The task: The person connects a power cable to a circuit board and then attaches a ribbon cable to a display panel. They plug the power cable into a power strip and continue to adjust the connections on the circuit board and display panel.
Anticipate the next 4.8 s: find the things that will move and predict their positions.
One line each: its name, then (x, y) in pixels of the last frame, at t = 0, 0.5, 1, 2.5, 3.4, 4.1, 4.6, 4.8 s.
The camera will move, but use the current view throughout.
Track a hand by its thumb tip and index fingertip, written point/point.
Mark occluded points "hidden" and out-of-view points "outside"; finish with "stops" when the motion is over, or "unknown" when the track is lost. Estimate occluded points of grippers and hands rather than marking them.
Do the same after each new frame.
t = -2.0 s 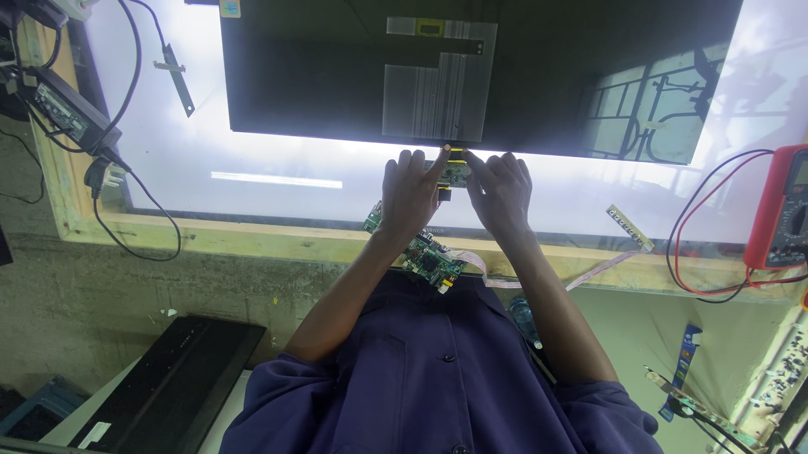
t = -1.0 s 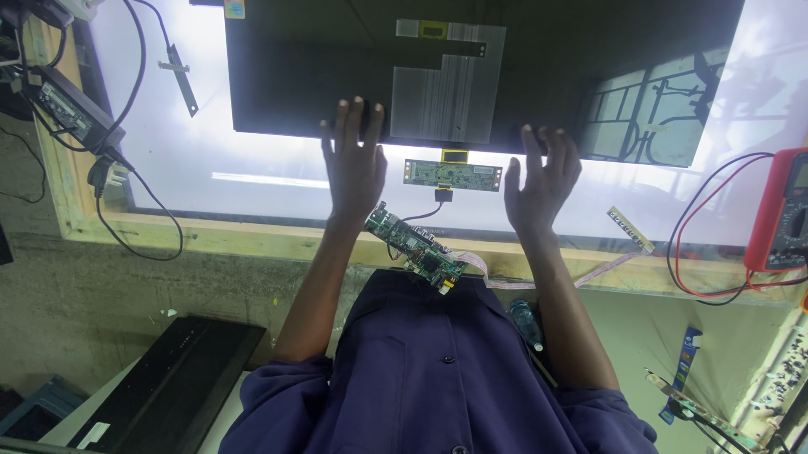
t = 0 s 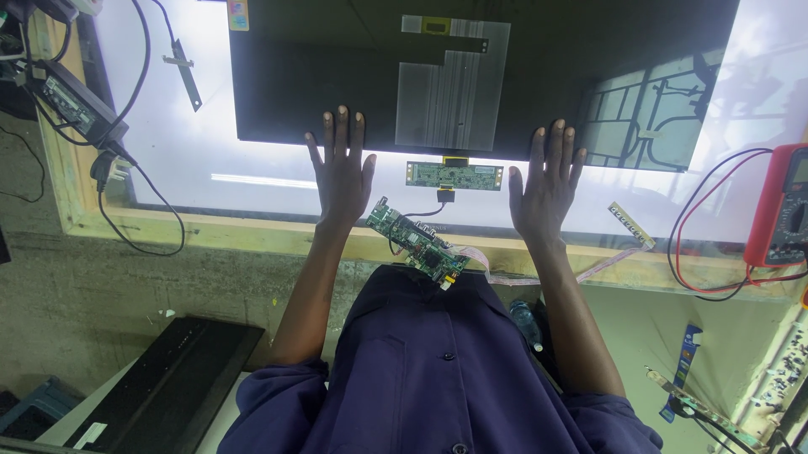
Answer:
narrow green circuit board: (454, 177) (454, 177) (454, 177) (448, 191) (448, 191) (446, 190) stops
left hand: (373, 152)/(360, 114) (373, 160)/(360, 123) (383, 172)/(382, 156) (405, 193)/(416, 181) (428, 215)/(447, 193) stops
right hand: (509, 163)/(537, 129) (507, 172)/(535, 137) (489, 196)/(496, 174) (461, 212)/(452, 196) (466, 207)/(464, 191) (462, 202)/(456, 188) (452, 197)/(443, 189) (457, 198)/(447, 189)

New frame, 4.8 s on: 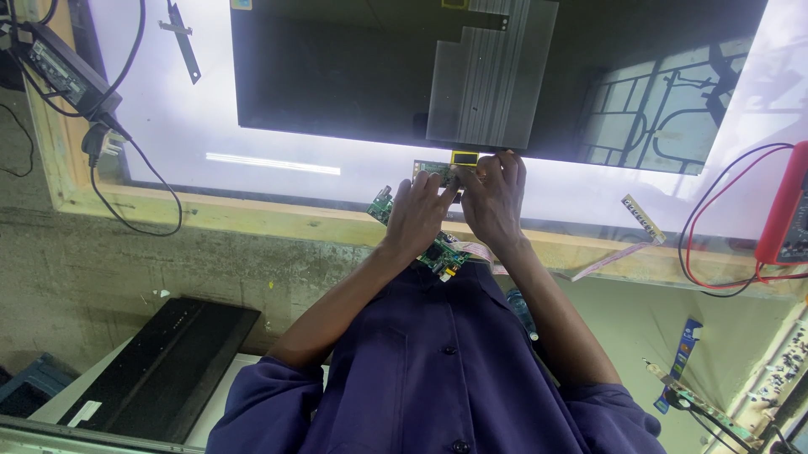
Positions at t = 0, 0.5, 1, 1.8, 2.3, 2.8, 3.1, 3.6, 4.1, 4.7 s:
pink ribbon cable with button strip: (500, 269) (500, 269) (500, 269) (500, 269) (500, 269) (497, 266) (537, 272) (500, 271) stops
right hand: (469, 184)/(460, 175) (472, 188)/(465, 168) (467, 186)/(463, 164) (493, 211)/(486, 193) (497, 211)/(489, 194) (466, 256)/(470, 245) (461, 238)/(464, 228) (468, 231)/(470, 211) (475, 190)/(466, 175) (478, 185)/(463, 173)

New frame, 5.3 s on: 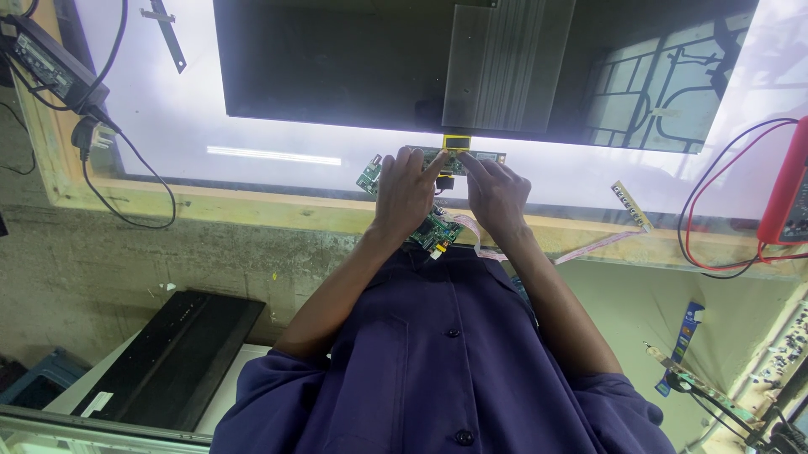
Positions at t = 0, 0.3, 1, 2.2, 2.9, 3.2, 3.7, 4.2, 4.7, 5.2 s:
left hand: (428, 177)/(443, 155) (427, 175)/(442, 156) (428, 176)/(442, 156) (435, 180)/(452, 154) (439, 174)/(458, 142) (436, 171)/(456, 138) (434, 163)/(449, 138) (430, 157)/(445, 141) stops
right hand: (473, 170)/(457, 158) (473, 173)/(460, 163) (474, 173)/(462, 158) (471, 173)/(461, 158) (472, 173)/(460, 155) (473, 173)/(460, 155) (472, 172)/(461, 157) (473, 173)/(460, 157) (473, 172)/(459, 156) (473, 166)/(470, 138)

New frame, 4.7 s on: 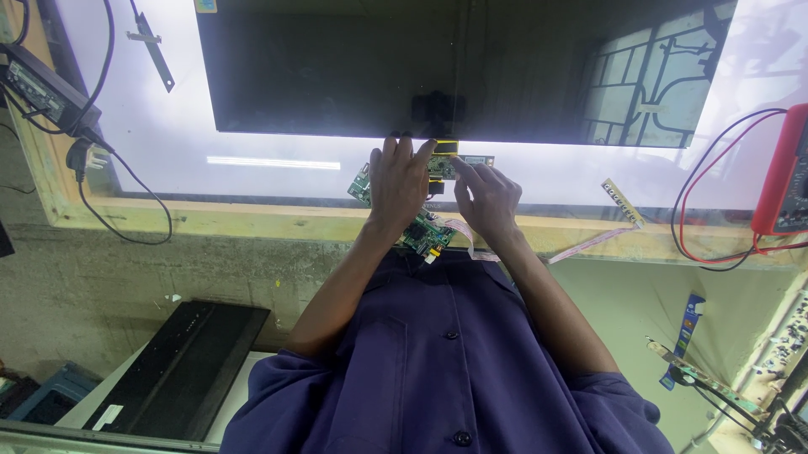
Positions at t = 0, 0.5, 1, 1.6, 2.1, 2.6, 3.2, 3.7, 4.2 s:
left hand: (418, 163)/(430, 146) (418, 162)/(432, 146) (418, 163)/(432, 146) (418, 164)/(432, 146) (418, 163)/(432, 146) (417, 163)/(432, 147) (412, 176)/(427, 161) (411, 189)/(429, 165) (414, 189)/(428, 166)
right hand: (461, 177)/(447, 162) (461, 171)/(456, 144) (455, 170)/(454, 144) (457, 170)/(454, 145) (459, 169)/(454, 142) (462, 169)/(455, 142) (458, 180)/(449, 169) stops

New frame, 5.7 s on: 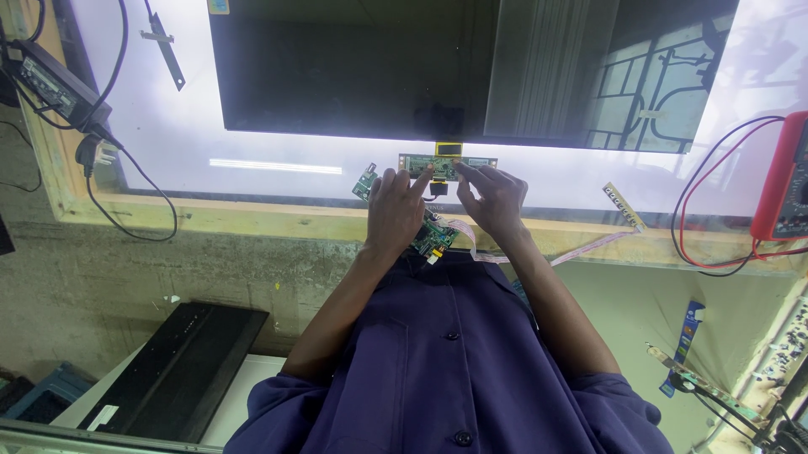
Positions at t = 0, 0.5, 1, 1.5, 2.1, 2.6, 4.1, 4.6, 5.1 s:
left hand: (414, 194)/(429, 171) (413, 194)/(428, 173) (412, 194)/(425, 174) (416, 194)/(427, 172) (418, 194)/(426, 174) (406, 192)/(420, 173) (331, 146)/(304, 112) (332, 149)/(304, 117) (336, 160)/(330, 127)
right hand: (465, 178)/(455, 170) (465, 178)/(455, 169) (466, 178)/(455, 170) (465, 178)/(455, 171) (463, 179)/(455, 172) (465, 178)/(455, 173) (519, 160)/(551, 122) (519, 164)/(550, 125) (513, 170)/(521, 139)

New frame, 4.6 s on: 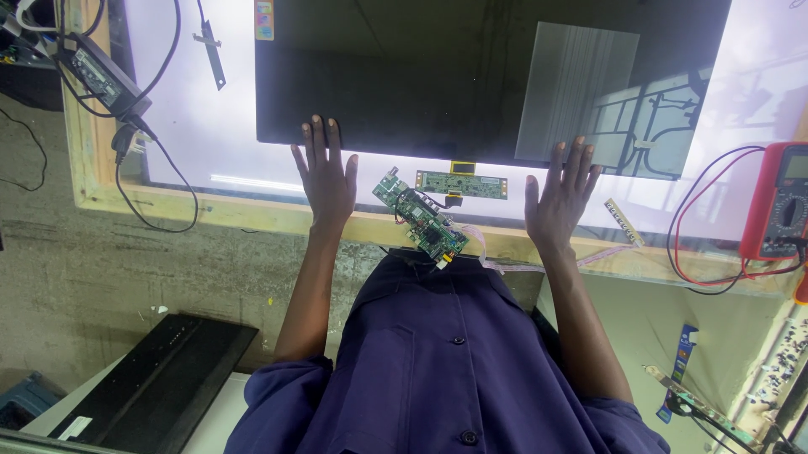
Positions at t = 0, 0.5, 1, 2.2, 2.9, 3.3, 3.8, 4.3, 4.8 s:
large green circuit board: (420, 218) (420, 218) (420, 218) (420, 218) (420, 218) (435, 244) (429, 249) (424, 244) (422, 253)
left hand: (355, 152)/(333, 120) (360, 161)/(356, 130) (358, 160)/(357, 132) (357, 161)/(357, 132) (360, 175)/(372, 154) (395, 181)/(401, 169) (381, 195)/(386, 190) (381, 199)/(384, 191) (378, 206)/(380, 197)
right hand: (528, 174)/(558, 140) (523, 180)/(531, 152) (524, 181)/(533, 152) (538, 174)/(568, 147) (544, 182)/(573, 154) (536, 185)/(565, 155) (536, 180)/(563, 153) (496, 208)/(492, 196) (469, 198)/(458, 197)

